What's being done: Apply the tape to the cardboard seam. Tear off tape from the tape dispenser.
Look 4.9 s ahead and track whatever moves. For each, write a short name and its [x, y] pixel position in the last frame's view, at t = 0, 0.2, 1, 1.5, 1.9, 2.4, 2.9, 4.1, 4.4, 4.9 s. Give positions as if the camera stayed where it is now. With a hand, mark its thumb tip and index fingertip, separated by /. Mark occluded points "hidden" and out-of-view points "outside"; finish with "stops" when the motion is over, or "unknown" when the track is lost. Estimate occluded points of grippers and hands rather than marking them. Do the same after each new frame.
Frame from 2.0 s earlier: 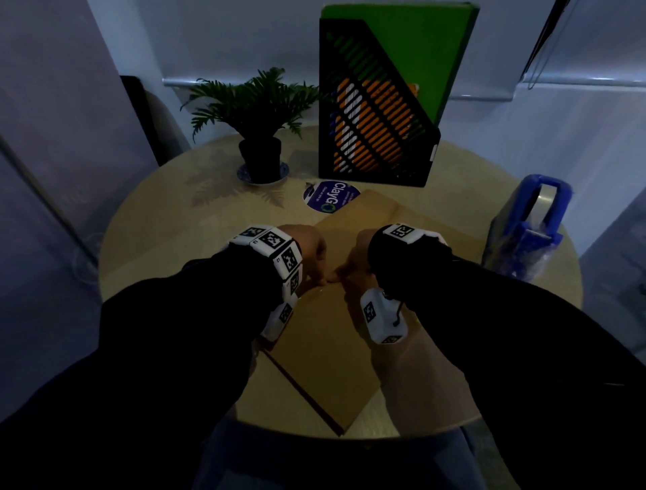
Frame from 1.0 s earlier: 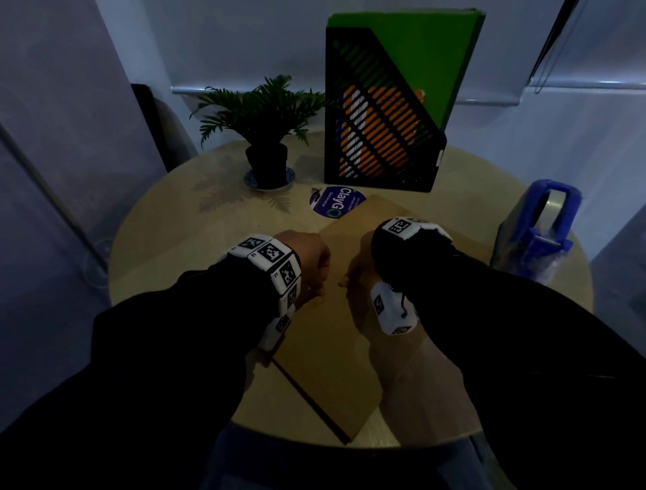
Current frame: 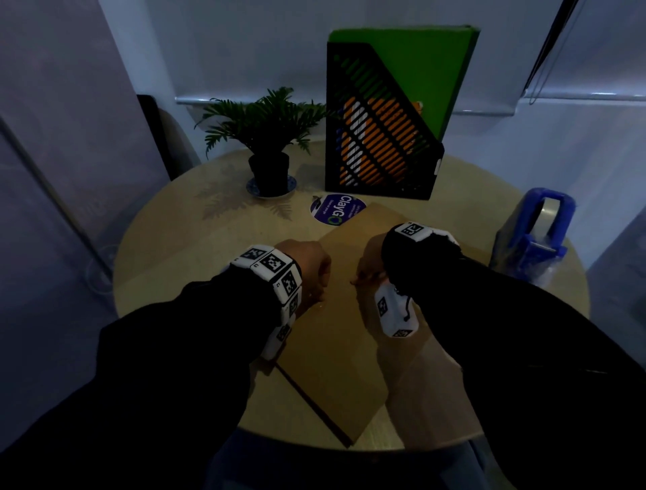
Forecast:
flat brown cardboard: [351, 298] [344, 300] [331, 296] stops
left hand: [322, 294]/[322, 283] [316, 295]/[316, 283] [342, 238]/[350, 242] [497, 229]/[496, 229] [524, 228]/[516, 243] [532, 228]/[534, 242] [549, 227]/[549, 246] [552, 249]/[549, 267] [546, 251]/[550, 273] [541, 252]/[535, 270]
right hand: [361, 280]/[361, 277] [362, 277]/[360, 276] [421, 230]/[421, 233] [555, 199]/[549, 195] [582, 198]/[568, 219] [550, 188]/[551, 216] [551, 190]/[549, 210] [546, 191]/[552, 218] stops

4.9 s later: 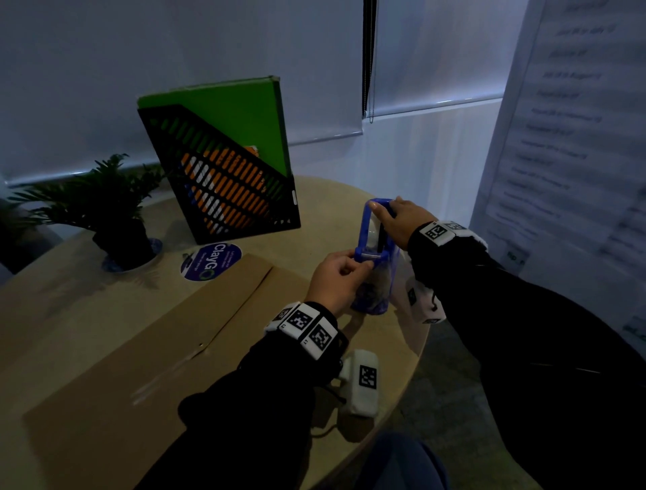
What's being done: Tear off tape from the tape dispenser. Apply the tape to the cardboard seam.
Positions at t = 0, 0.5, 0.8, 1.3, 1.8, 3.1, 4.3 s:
strip of clear tape: [369, 262] [365, 268] [317, 253] [238, 265] [184, 285] [199, 344] [197, 347]
left hand: [369, 261]/[363, 279] [364, 266]/[358, 278] [310, 246]/[323, 258] [226, 263]/[241, 272] [166, 293]/[187, 295] [157, 342]/[191, 343] [175, 345]/[192, 342]
right hand: [370, 203]/[388, 220] [373, 201]/[389, 217] [352, 198]/[355, 198] [238, 255]/[241, 264] [183, 274]/[189, 279] [208, 325]/[219, 328] [207, 335]/[214, 334]

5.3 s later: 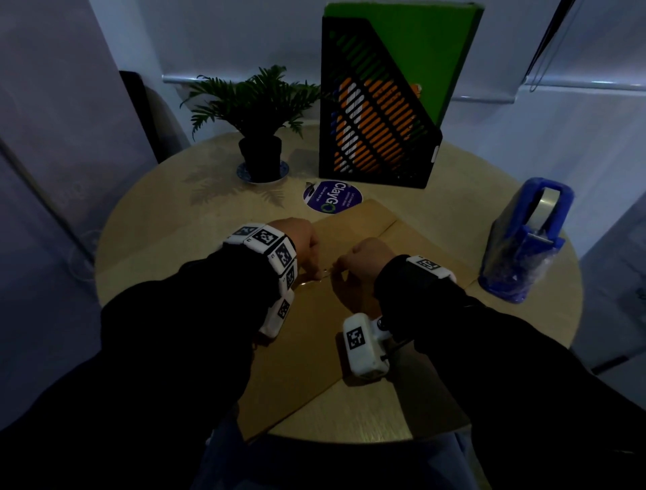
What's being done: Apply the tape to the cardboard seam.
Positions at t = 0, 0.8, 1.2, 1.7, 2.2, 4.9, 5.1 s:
right hand: [335, 264]/[347, 275] [332, 266]/[348, 275] [333, 269]/[352, 270] [306, 277]/[356, 265] [329, 259]/[357, 268] unknown

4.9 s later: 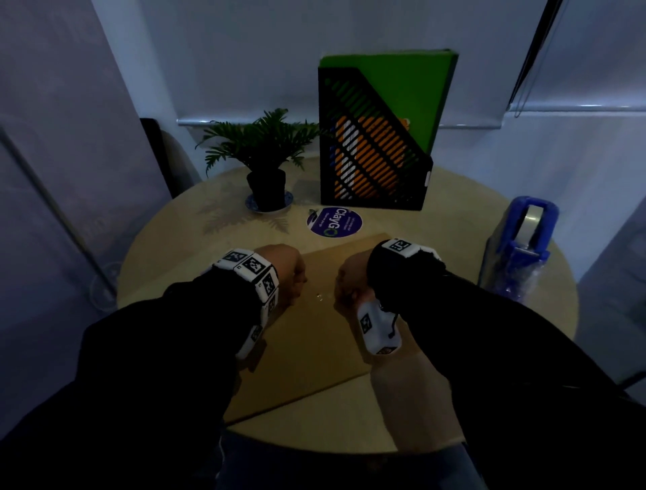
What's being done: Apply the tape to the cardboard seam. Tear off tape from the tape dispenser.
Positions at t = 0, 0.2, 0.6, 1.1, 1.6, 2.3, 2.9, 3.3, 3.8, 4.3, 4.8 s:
strip of clear tape: hidden hidden hidden hidden hidden hidden [529, 239] [532, 250] [529, 252] [533, 255] [507, 251]
left hand: [299, 291]/[301, 281] [292, 292]/[295, 287] [379, 235]/[375, 239] [503, 234]/[495, 241] [514, 233]/[510, 249] [539, 232]/[528, 250] [541, 234]/[519, 243] [530, 251]/[530, 259] [532, 257]/[531, 267] [529, 258]/[527, 272] [509, 239]/[512, 253]

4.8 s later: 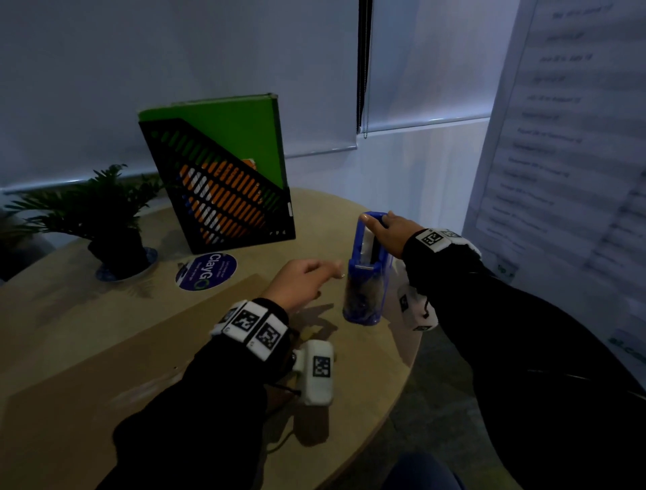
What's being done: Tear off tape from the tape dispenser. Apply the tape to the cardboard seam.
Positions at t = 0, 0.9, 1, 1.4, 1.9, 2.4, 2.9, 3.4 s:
strip of clear tape: [342, 273] [240, 284] [237, 284] [230, 287] [219, 287] [209, 302] [211, 326] [200, 344]
left hand: [341, 262]/[346, 274] [227, 280]/[242, 287] [224, 281]/[239, 288] [217, 284]/[233, 292] [202, 291]/[224, 294] [143, 328]/[167, 320] [151, 356]/[176, 352] [159, 362]/[180, 358]
right hand: [362, 215]/[381, 234] [240, 277]/[249, 281] [235, 278]/[243, 280] [228, 277]/[236, 282] [218, 275]/[225, 280] [209, 290]/[218, 303] [210, 317]/[223, 325] [204, 333]/[207, 334]

